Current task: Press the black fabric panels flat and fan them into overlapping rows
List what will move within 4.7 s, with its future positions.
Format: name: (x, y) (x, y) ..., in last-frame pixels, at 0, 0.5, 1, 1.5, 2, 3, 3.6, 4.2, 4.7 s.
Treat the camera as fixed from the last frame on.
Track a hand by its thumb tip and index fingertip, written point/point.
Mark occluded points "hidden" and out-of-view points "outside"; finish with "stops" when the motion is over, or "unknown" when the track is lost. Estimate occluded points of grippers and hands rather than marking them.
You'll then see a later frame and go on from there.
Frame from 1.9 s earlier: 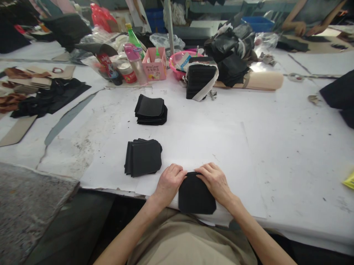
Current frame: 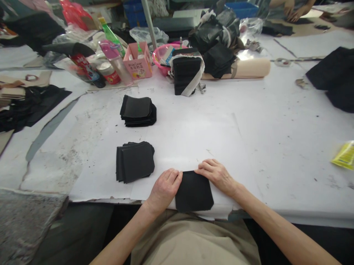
black fabric panel: (194, 191) (194, 191) (195, 191) (194, 192) (193, 191) (177, 181) (142, 161) hidden hidden
stack of black fabric panels: (136, 161) (136, 161) (136, 161) (136, 161) (136, 161) (136, 161) (138, 160) (121, 163) (145, 158)
left hand: (178, 180)/(183, 175) (178, 181)/(185, 173) (183, 179)/(193, 171) (182, 180)/(192, 171) (181, 183)/(187, 173) (174, 176)/(170, 165) (124, 162)/(116, 156) (129, 166)/(121, 158) (150, 164)/(141, 153)
right hand: (201, 174)/(195, 173) (207, 174)/(200, 173) (212, 173)/(203, 172) (213, 174)/(201, 171) (209, 175)/(197, 171) (174, 170)/(179, 171) (135, 154)/(138, 141) (126, 159)/(120, 156) (148, 158)/(137, 146)

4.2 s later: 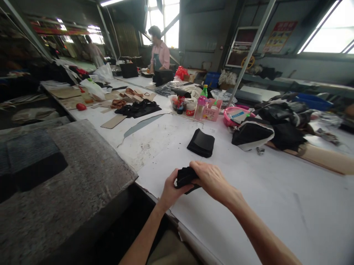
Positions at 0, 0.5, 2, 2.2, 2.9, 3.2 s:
stack of black fabric panels: (187, 179) (202, 187) (215, 193) (215, 193) (219, 180) (212, 147)
left hand: (192, 186)/(186, 174) (205, 195)/(198, 179) (210, 196)/(207, 191) (215, 194)/(213, 189) (208, 176)/(208, 173) (208, 136)/(202, 140)
right hand: (194, 179)/(192, 174) (206, 188)/(202, 173) (217, 200)/(216, 178) (220, 198)/(220, 189) (227, 177)/(227, 178) (217, 146)/(219, 147)

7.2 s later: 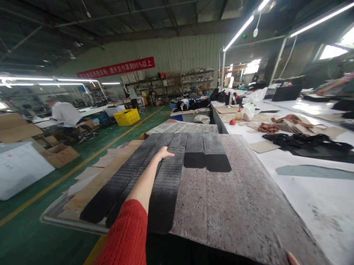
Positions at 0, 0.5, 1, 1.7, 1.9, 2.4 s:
large mottled gray board: (203, 185) (209, 189) (216, 193) stops
long row of overlapping black panels: (168, 177) (185, 192) (186, 196) (177, 191) (206, 195) hidden
left hand: (176, 155)/(173, 151) (185, 166)/(186, 160) (179, 164)/(182, 159) unknown

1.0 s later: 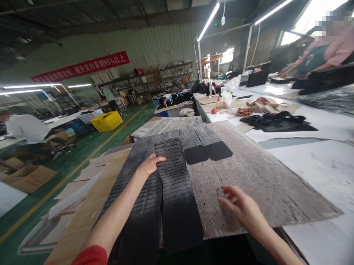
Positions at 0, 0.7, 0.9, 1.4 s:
long row of overlapping black panels: (177, 188) (167, 185) (193, 181) hidden
right hand: (223, 198)/(223, 192) (187, 203)/(190, 192) (191, 223)/(200, 197) unknown

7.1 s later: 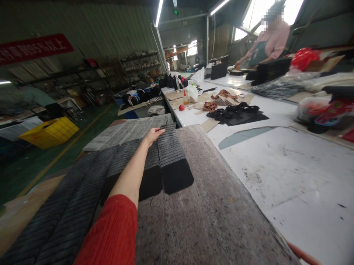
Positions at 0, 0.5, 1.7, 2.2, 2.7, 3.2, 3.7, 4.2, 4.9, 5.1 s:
short row of overlapping black panels: (173, 158) (170, 152) (158, 141) hidden hidden hidden hidden hidden hidden hidden
left hand: (166, 132)/(164, 131) (162, 138)/(163, 134) (148, 132)/(145, 114) unknown

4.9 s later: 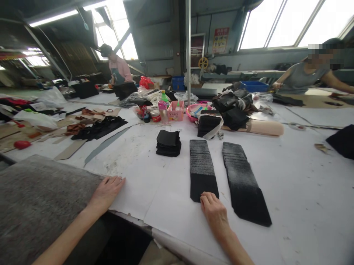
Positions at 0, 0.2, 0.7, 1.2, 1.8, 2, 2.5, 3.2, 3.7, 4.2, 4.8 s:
black fabric panel: (204, 187) (203, 186) (204, 182) (213, 188) (199, 233) (201, 235) stops
left hand: (114, 185)/(125, 180) (112, 183)/(121, 178) (160, 191)/(166, 183) (197, 201)/(204, 196) (188, 219)/(189, 222) (189, 217)/(188, 220) (191, 212)/(192, 213) (190, 217)/(193, 212) (190, 218)/(195, 213) (190, 219)/(197, 212) (187, 221)/(195, 213)
right hand: (203, 198)/(199, 200) (201, 200)/(198, 198) (208, 195)/(206, 197) (217, 208)/(215, 208) (205, 238)/(202, 239) (205, 213)/(203, 209) (203, 211)/(202, 213) (205, 217)/(199, 215) (205, 217)/(198, 213) (208, 218)/(202, 214) (217, 220)/(209, 215)

